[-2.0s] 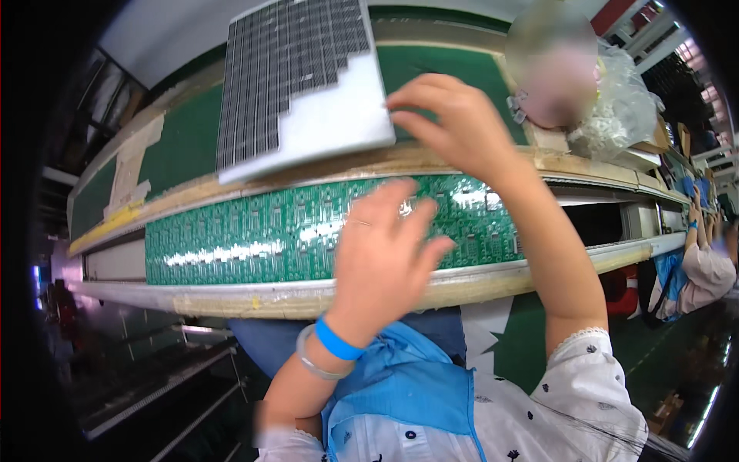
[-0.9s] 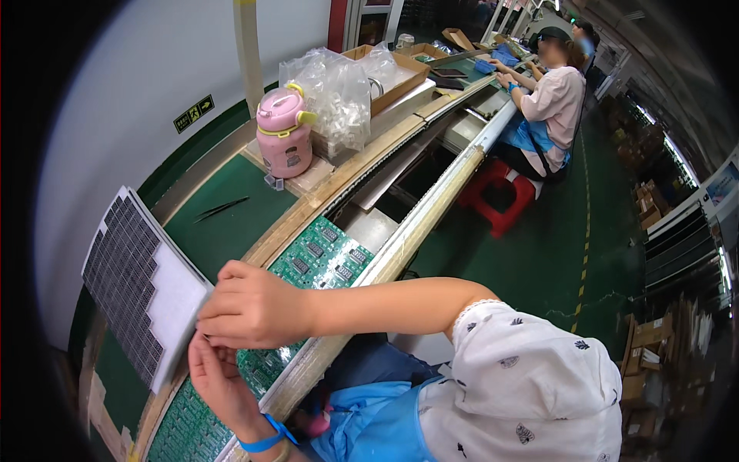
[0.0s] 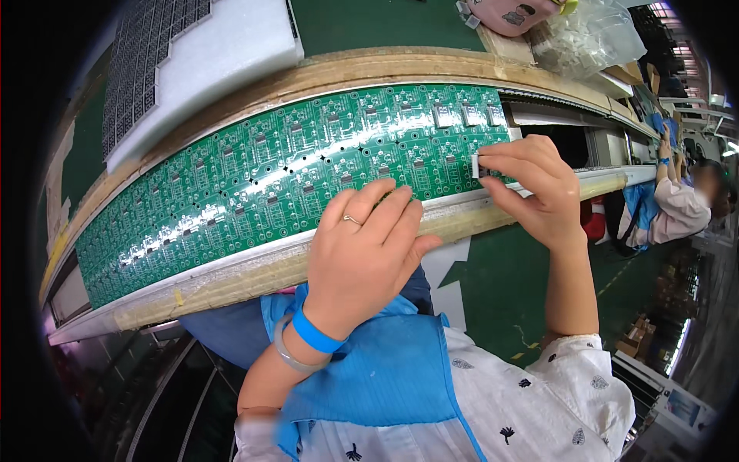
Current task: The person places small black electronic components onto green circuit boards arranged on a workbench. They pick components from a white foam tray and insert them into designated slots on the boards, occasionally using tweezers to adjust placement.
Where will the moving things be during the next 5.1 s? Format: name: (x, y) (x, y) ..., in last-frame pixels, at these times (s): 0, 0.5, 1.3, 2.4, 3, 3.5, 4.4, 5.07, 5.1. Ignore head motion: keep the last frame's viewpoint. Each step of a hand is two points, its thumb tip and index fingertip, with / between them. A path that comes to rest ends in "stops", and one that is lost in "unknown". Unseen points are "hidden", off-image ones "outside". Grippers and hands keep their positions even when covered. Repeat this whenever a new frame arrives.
black seven-segment display: (478, 166) (456, 173) stops
black seven-segment display: hidden hidden hidden hidden outside outside outside (423, 80) (431, 88)
right hand: (488, 179)/(488, 161) (470, 185)/(462, 170) (470, 184)/(464, 167) (472, 173)/(467, 155) outside outside outside (436, 89)/(421, 68) (438, 96)/(425, 73)

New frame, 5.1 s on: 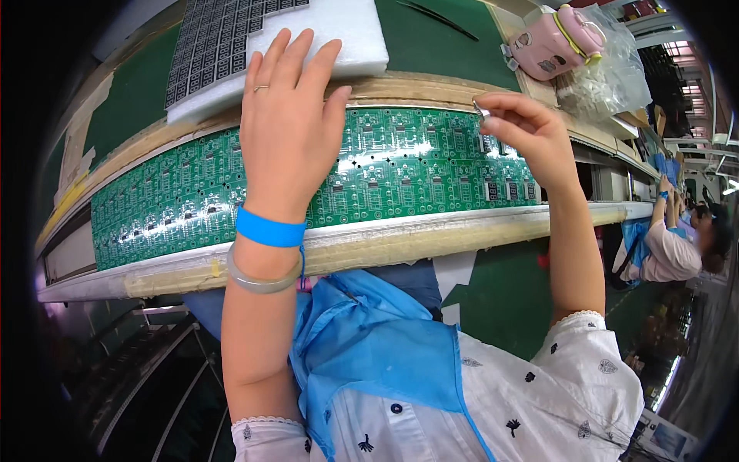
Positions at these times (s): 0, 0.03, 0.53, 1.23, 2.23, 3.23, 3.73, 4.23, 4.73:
black seven-segment display: (480, 111) (484, 119) (466, 140) (466, 140) (468, 140) (459, 141) (457, 139) (463, 140) (463, 140)
left hand: (342, 88)/(344, 46) (344, 88)/(346, 48) (415, 192)/(424, 168) (419, 202)/(427, 178) (443, 167)/(449, 144) (435, 154)/(450, 141) (427, 151)/(447, 143) (434, 151)/(453, 143) (432, 155)/(453, 143)
right hand: (487, 120)/(476, 100) (487, 126)/(478, 105) (474, 152)/(467, 133) (478, 153)/(470, 134) (537, 132)/(539, 123) (525, 173)/(525, 143) (527, 175)/(528, 145) unknown

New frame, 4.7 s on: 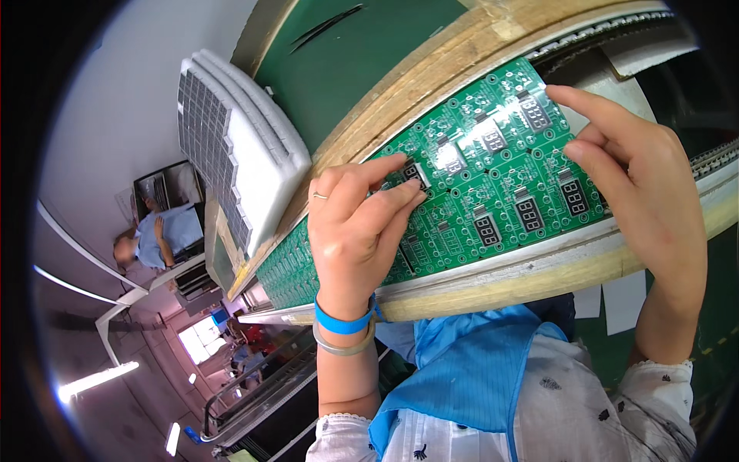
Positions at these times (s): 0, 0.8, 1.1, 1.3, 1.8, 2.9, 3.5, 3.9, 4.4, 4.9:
black seven-segment display: hidden hidden (243, 115) (248, 118) (274, 231) (458, 239) (453, 239) (435, 253) stops
left hand: (411, 197)/(412, 180) (327, 193)/(282, 170) (338, 189)/(287, 163) (337, 190)/(288, 165) (270, 248)/(273, 215) (457, 294)/(438, 270) (458, 296)/(439, 270) (461, 294)/(441, 270) (306, 199)/(255, 183) (313, 190)/(266, 175)
right hand: (582, 139)/(554, 84) (254, 166)/(237, 155) (248, 124)/(232, 118) (260, 117)/(244, 116) (293, 227)/(265, 221) (496, 238)/(469, 233) (498, 234)/(471, 229) (482, 229)/(459, 220) (243, 148)/(233, 132) (247, 138)/(232, 135)

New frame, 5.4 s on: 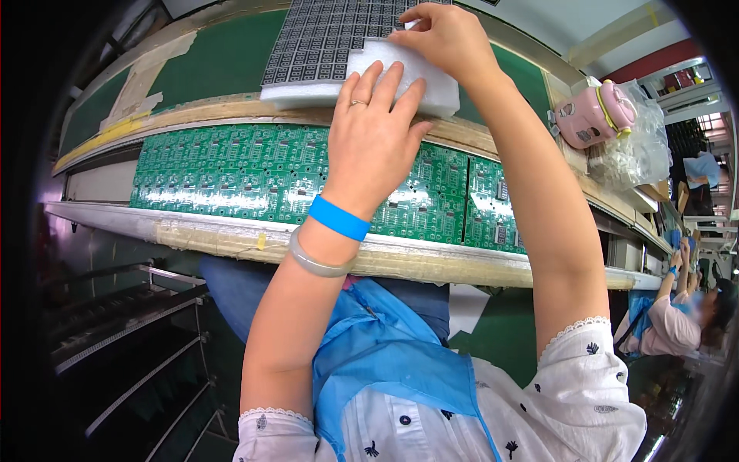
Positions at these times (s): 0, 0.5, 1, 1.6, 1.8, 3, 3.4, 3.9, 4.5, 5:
black seven-segment display: (404, 25) (467, 102) (495, 258) (485, 183) stops
black seven-segment display: hidden hidden hidden hidden hidden hidden hidden (406, 23) (431, 37) (478, 292)
left hand: (423, 122)/(421, 83) (444, 119)/(445, 106) (484, 256)/(490, 252) (476, 276)/(476, 245) (476, 275)/(473, 246) (477, 274)/(471, 249) (483, 250)/(480, 210) (429, 145)/(420, 87) (430, 114)/(408, 76) (467, 291)/(466, 273)
right hand: (398, 32)/(410, 19) (464, 115)/(460, 86) (489, 275)/(503, 259) (492, 196)/(492, 181) (489, 197)/(488, 182) (490, 196)/(490, 183) (483, 101)/(481, 83) (410, 31)/(405, 17) (440, 43)/(441, 30) (472, 313)/(481, 296)

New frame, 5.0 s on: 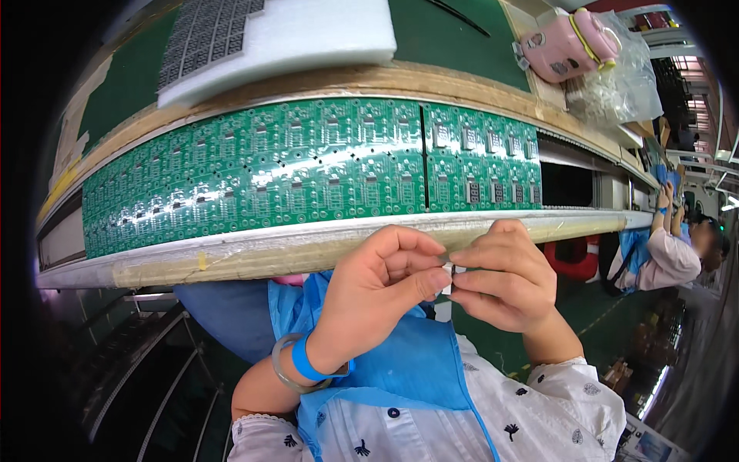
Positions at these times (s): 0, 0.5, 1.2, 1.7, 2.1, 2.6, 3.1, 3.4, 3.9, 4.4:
black seven-segment display: (498, 193) (498, 193) (498, 193) (498, 193) (498, 193) (498, 193) (498, 193) (498, 193) (498, 193) (570, 196)
black seven-segment display: (469, 137) (469, 137) (469, 137) (469, 137) (469, 137) (469, 137) (469, 137) (469, 137) (469, 137) (550, 153)
black seven-segment display: (473, 192) (473, 192) (473, 192) (473, 192) (473, 192) (473, 192) (473, 192) (473, 192) (473, 192) (552, 192)
black seven-segment display: (442, 135) (442, 135) (442, 135) (442, 135) (442, 135) (442, 135) (442, 135) (442, 135) (442, 135) (531, 149)
black seven-segment display: (451, 275) (458, 192) (446, 191) (445, 191) (447, 191) (434, 193) (430, 194) (428, 194) (431, 186) hidden
green circuit board panel: (488, 164) (488, 164) (488, 164) (488, 164) (488, 164) (488, 164) (488, 164) (488, 164) (495, 162) (557, 171)
left hand: (439, 271)/(436, 248) (433, 248)/(432, 213) (435, 248)/(432, 212) (437, 247)/(434, 214) (431, 214)/(438, 194) (410, 208)/(428, 190) (410, 215)/(427, 198) (409, 218)/(425, 200) (339, 206)/(329, 198) (266, 228)/(249, 191)
right hand: (450, 292)/(456, 277) (466, 205)/(464, 189) (462, 202)/(457, 189) (458, 204)/(457, 192) (475, 227)/(484, 215) (448, 248)/(462, 226) (444, 255)/(454, 226) (446, 255)/(457, 226) (422, 263)/(433, 217) (493, 218)/(525, 194)

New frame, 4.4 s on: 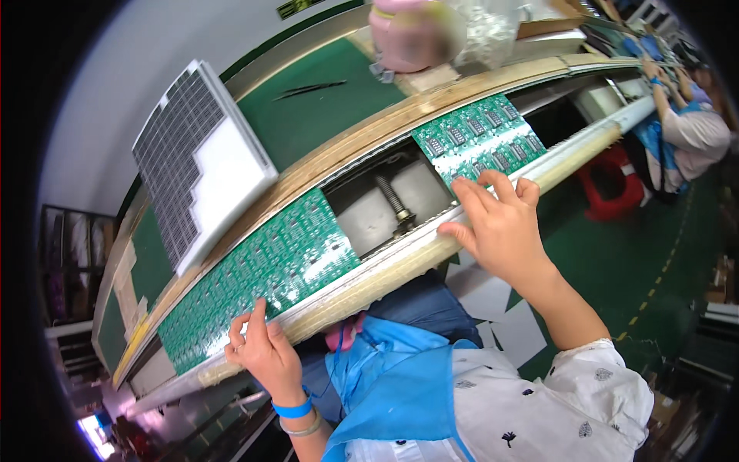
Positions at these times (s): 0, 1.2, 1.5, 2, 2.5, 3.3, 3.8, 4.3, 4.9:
black seven-segment display: hidden (206, 162) (207, 163) (197, 169) (395, 276) (384, 177) stops
green circuit board panel: (482, 143) (552, 109) stops
left hand: (272, 320)/(258, 301) (228, 208)/(222, 196) (232, 210)/(224, 197) (219, 212)/(213, 200) (382, 272)/(397, 261) (402, 265)/(390, 250) stops
right hand: (443, 229)/(460, 188) (213, 162)/(204, 152) (213, 166)/(206, 155) (204, 165)/(198, 159) (404, 289)/(386, 267) (399, 183)/(385, 172) stops

